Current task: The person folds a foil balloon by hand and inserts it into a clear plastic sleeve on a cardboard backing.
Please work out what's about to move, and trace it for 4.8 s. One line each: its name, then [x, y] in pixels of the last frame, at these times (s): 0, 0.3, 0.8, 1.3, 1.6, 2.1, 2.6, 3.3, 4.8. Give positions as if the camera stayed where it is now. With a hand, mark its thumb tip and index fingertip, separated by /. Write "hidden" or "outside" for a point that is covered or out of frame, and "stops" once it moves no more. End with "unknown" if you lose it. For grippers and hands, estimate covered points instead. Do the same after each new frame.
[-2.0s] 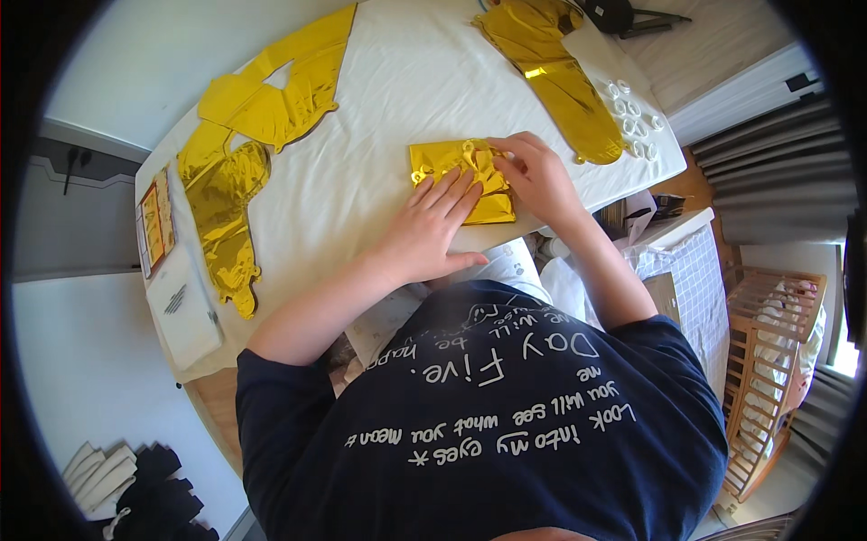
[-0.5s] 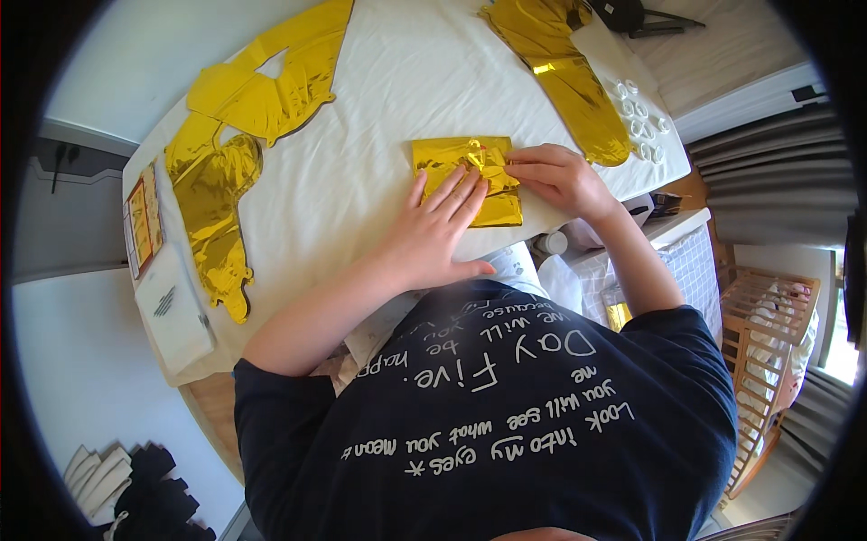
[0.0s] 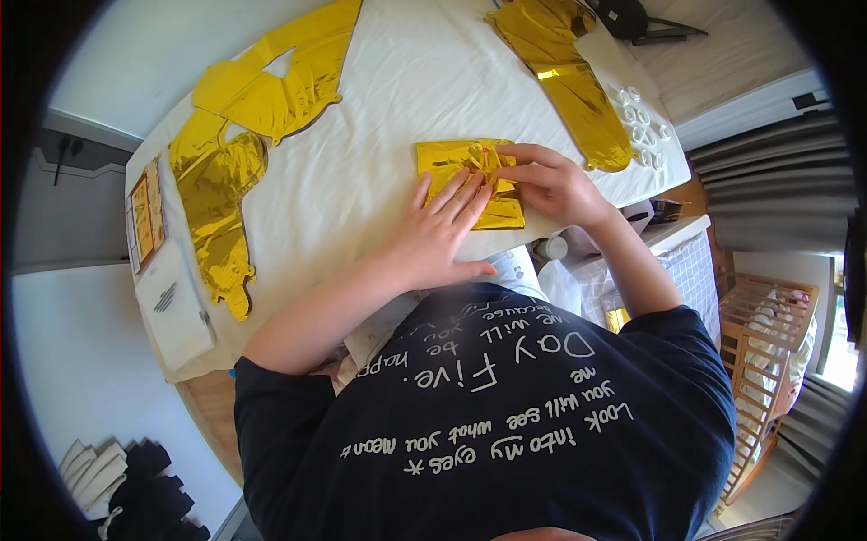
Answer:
left hand: [492, 270]/[485, 182] [484, 244]/[486, 184] [479, 240]/[476, 187] [481, 245]/[476, 186] [483, 246]/[476, 189] stops
right hand: [523, 185]/[503, 173] [528, 194]/[509, 185] [527, 194]/[506, 184] [501, 170]/[488, 161] [487, 167]/[478, 161] [496, 167]/[485, 152] [505, 203]/[492, 181] [514, 184]/[520, 159] [512, 177]/[507, 165]

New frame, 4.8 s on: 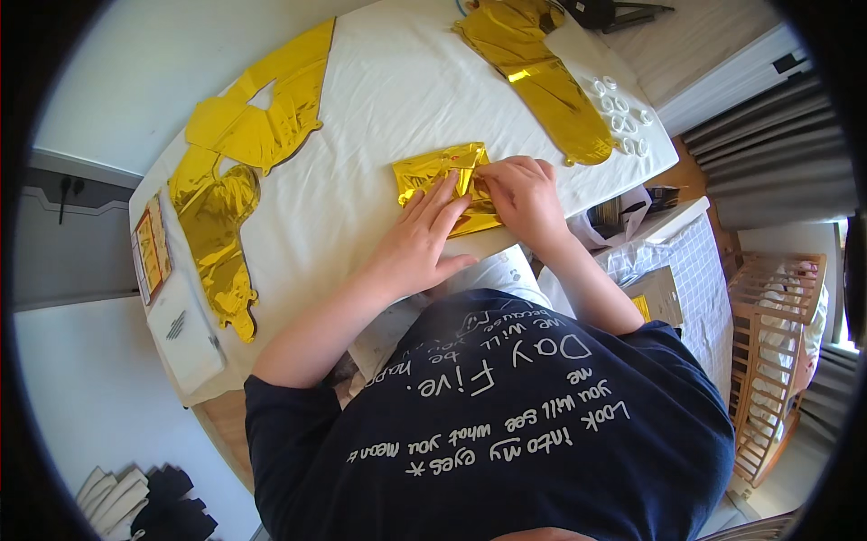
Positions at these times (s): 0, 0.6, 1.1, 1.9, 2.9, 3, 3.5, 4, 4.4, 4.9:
right hand: [492, 182]/[486, 172] [498, 179]/[499, 163] [487, 183]/[490, 161] [492, 185]/[467, 155] [477, 224]/[462, 194] [476, 224]/[463, 195] [470, 245]/[458, 234] [467, 248]/[455, 233] [465, 240]/[448, 230] [454, 214]/[449, 200]

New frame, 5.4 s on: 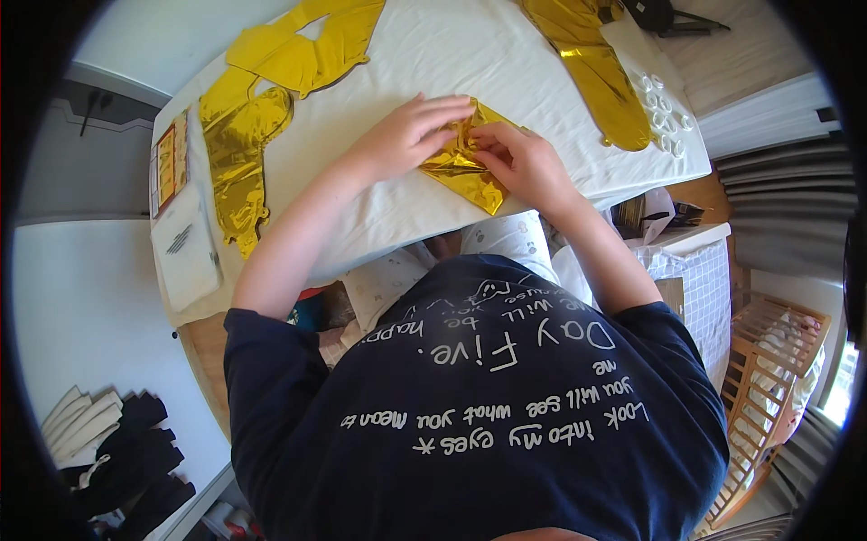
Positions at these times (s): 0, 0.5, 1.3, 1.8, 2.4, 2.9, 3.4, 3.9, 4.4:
folded gold foil balloon: [480, 153] [478, 153] [472, 155] [471, 154] [478, 155] [482, 156] [487, 157] [501, 192] [491, 170]
left hand: [449, 135]/[471, 112] [450, 200]/[449, 180] [491, 231]/[467, 171] [477, 224]/[451, 170] [466, 165]/[480, 120] [467, 163]/[480, 122] [468, 159]/[479, 119] [486, 196]/[504, 152] [481, 157]/[493, 112]
right hand: [482, 156]/[477, 133] [480, 152]/[476, 129] [480, 151]/[472, 126] [480, 150]/[473, 126] [479, 153]/[484, 132] [492, 185]/[486, 164] [499, 186]/[489, 163] [510, 226]/[500, 201] [517, 190]/[501, 173]

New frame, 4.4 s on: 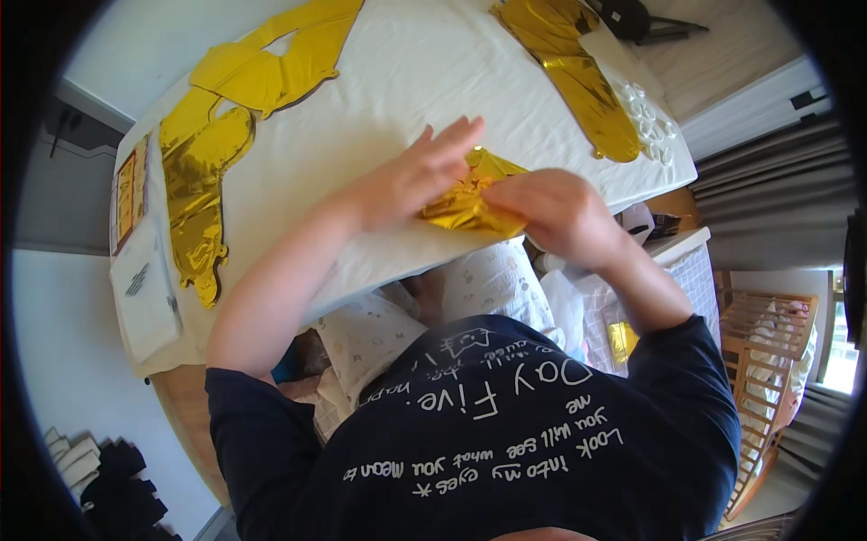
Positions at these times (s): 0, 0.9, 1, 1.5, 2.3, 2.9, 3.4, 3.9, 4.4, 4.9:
folded gold foil balloon: [481, 193] [434, 125] [433, 126] [433, 140] [431, 143] [431, 145] [427, 144] stops
right hand: [511, 214]/[493, 195] [436, 96]/[437, 112] [434, 99]/[436, 112] [448, 93]/[439, 79] [481, 177]/[439, 117] [480, 179]/[438, 117] [488, 170]/[478, 157] [488, 181]/[476, 161] [504, 201]/[474, 172] [502, 198]/[472, 173]

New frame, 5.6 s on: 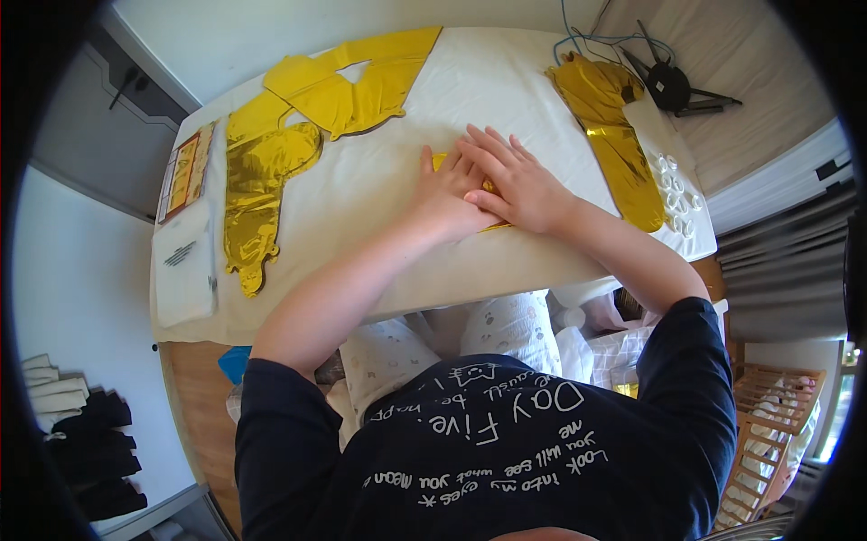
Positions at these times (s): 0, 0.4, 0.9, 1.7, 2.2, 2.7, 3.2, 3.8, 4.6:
folded gold foil balloon: [477, 189] [472, 191] [464, 193] [461, 194] [469, 196] [483, 192] [484, 189] [472, 219] [450, 228]
left hand: [505, 214]/[488, 146] [497, 220]/[473, 130] [447, 237]/[435, 150] [444, 237]/[431, 150] [480, 204]/[459, 142] [487, 222]/[462, 149] [488, 229]/[460, 146] [464, 249]/[470, 154] [457, 300]/[451, 255]
right hand: [472, 196]/[464, 142] [470, 207]/[471, 138] [464, 214]/[460, 146] [469, 241]/[465, 150] [464, 238]/[467, 142] [500, 227]/[481, 142] [506, 221]/[479, 147] [503, 225]/[485, 205] [435, 192]/[439, 175]

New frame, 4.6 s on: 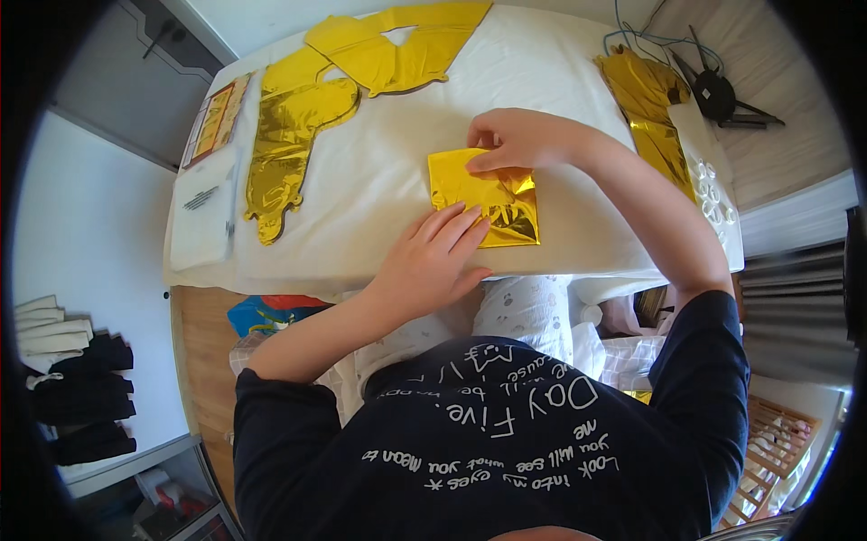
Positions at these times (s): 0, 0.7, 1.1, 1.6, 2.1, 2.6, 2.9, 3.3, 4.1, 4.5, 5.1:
folded gold foil balloon: [484, 197] [493, 204] [491, 205] [484, 169] [473, 155] [471, 157] [469, 156] [490, 120] [508, 195] [498, 208] [495, 211]
cardboard backing sheet: [217, 120] [217, 120] [217, 120] [217, 120] [215, 119] [214, 118] [215, 100] [200, 66] [504, 205] [495, 211] [495, 211]
left hand: [480, 273]/[481, 225] [481, 280]/[488, 232] [475, 278]/[485, 232] [277, 99]/[261, 91] [243, 119]/[237, 120] [227, 113]/[228, 110] [208, 110]/[205, 103] [140, 60]/[140, 47] [493, 130]/[494, 105] [469, 317]/[518, 255] [476, 319]/[522, 252]
right hand: [472, 159]/[478, 143] [481, 202]/[483, 184] [478, 202]/[476, 193] [485, 156]/[470, 148] [478, 133]/[463, 131] [478, 139]/[464, 133] [473, 140]/[460, 132] [507, 104]/[490, 85] [507, 183]/[503, 176] [498, 190]/[498, 185] [531, 177]/[517, 137]

